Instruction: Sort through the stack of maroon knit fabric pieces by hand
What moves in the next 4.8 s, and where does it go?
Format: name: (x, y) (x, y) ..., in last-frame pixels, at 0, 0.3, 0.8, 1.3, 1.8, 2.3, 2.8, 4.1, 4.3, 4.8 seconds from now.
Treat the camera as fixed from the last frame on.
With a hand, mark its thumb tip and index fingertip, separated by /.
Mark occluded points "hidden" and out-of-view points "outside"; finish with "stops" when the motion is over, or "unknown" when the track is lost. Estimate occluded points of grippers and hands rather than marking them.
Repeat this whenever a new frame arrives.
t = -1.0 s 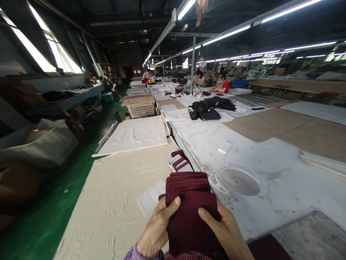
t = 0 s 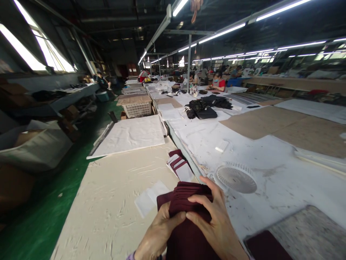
stack of maroon knit fabric pieces: (189, 220) (188, 223) (181, 219) (182, 219) (182, 218) (181, 217) (181, 217) (179, 217) (178, 221) (177, 224)
left hand: (187, 213)/(191, 198) (189, 217)/(193, 203) (175, 208)/(178, 201) (176, 210)/(177, 199) (174, 208)/(176, 199) (175, 209)/(177, 199) (176, 212)/(177, 200) (174, 209)/(177, 197) (173, 212)/(176, 200) (173, 216)/(177, 205)
right hand: (190, 210)/(190, 201) (191, 213)/(192, 206) (192, 212)/(191, 206) (192, 209)/(185, 200) (192, 211)/(187, 204) (193, 206)/(189, 200) (192, 204)/(188, 197) (191, 203)/(189, 194) (194, 205)/(195, 191) (194, 208)/(193, 197)

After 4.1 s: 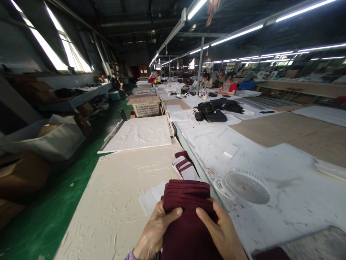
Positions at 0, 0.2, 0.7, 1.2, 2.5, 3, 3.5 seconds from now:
stack of maroon knit fabric pieces: (188, 219) (186, 223) (185, 226) (184, 225) (183, 221) (181, 213) (178, 209)
left hand: (183, 210)/(185, 199) (182, 213)/(185, 202) (182, 217)/(185, 206) (181, 216)/(184, 206) (180, 209)/(183, 203) (176, 198)/(177, 195) (172, 194)/(173, 191)
right hand: (200, 206)/(198, 197) (203, 208)/(204, 194) (203, 212)/(202, 200) (204, 215)/(202, 205) (201, 211)/(199, 202) (192, 214)/(188, 209) (194, 208)/(194, 204)

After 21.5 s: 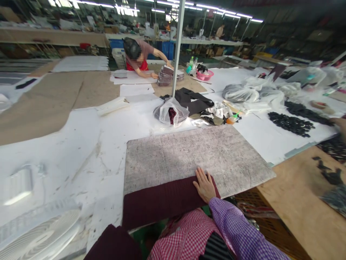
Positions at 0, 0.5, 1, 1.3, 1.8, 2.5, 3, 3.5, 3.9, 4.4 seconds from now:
right hand: (195, 182)/(195, 171) (206, 171)/(208, 162) (155, 198)/(150, 184) unknown

